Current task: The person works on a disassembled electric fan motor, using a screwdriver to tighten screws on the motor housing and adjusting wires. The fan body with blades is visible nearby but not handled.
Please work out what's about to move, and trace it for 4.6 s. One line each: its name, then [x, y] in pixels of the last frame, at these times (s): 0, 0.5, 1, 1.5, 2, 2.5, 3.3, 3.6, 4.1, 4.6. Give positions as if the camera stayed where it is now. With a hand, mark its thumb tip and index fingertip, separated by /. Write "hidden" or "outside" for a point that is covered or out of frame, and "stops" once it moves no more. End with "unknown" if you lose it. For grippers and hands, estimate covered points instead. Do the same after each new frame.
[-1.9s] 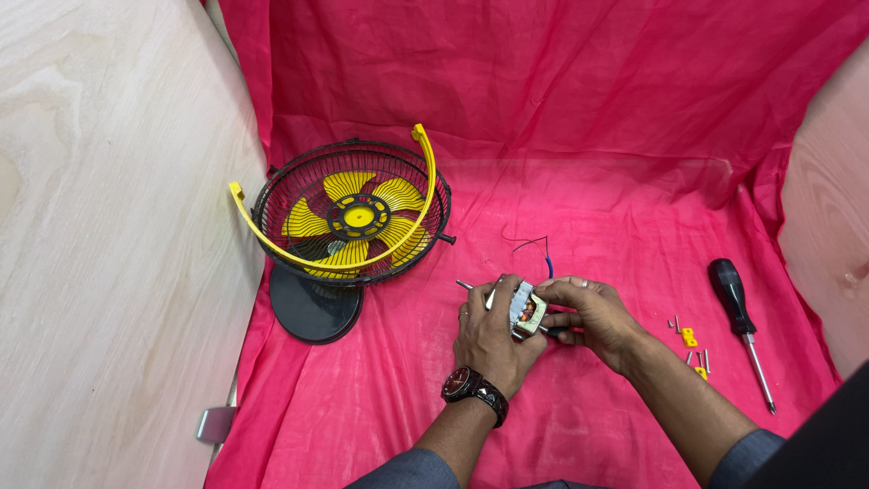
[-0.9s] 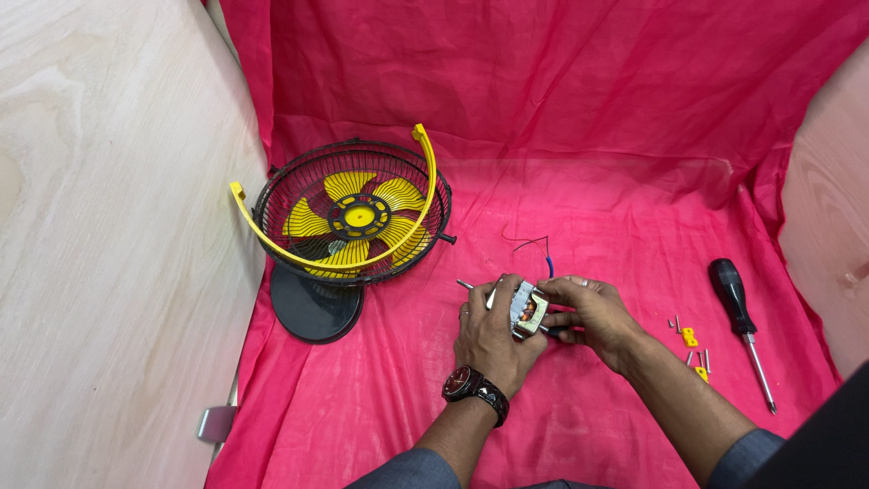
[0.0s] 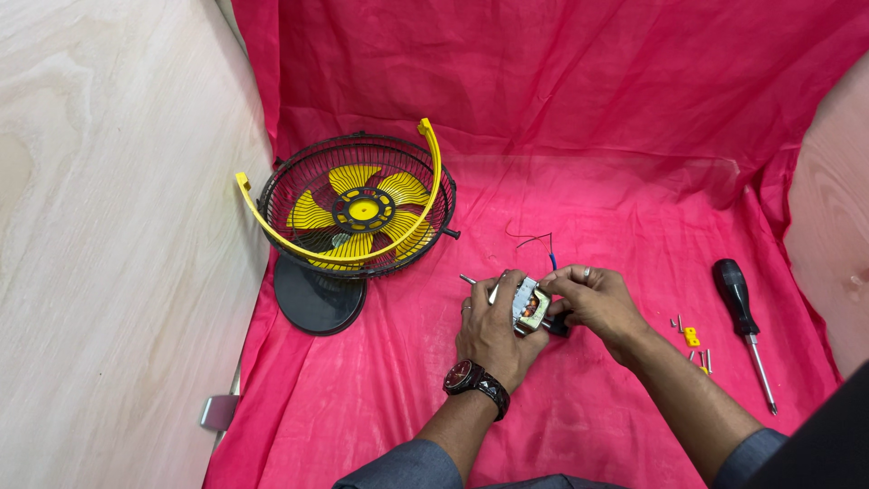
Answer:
black-handled screwdriver: [744, 323] [744, 323] [744, 323] [744, 323] [744, 323] [744, 323] [744, 323] [744, 323] [738, 303] [736, 285]
left hand: [537, 336]/[520, 274] [536, 334]/[520, 274] [540, 334]/[519, 273] [538, 333]/[520, 271] [537, 331]/[501, 260] [543, 317]/[524, 265] [523, 315]/[540, 276] [515, 316]/[541, 280] [524, 324]/[508, 243] [522, 319]/[493, 258]
right hand: [552, 281]/[545, 288] [549, 278]/[542, 285] [547, 278]/[542, 289] [556, 277]/[549, 283] [615, 278]/[610, 276] [658, 297]/[652, 290] [580, 327]/[589, 346] [571, 326]/[574, 323] [715, 309]/[747, 280] [730, 284]/[785, 228]

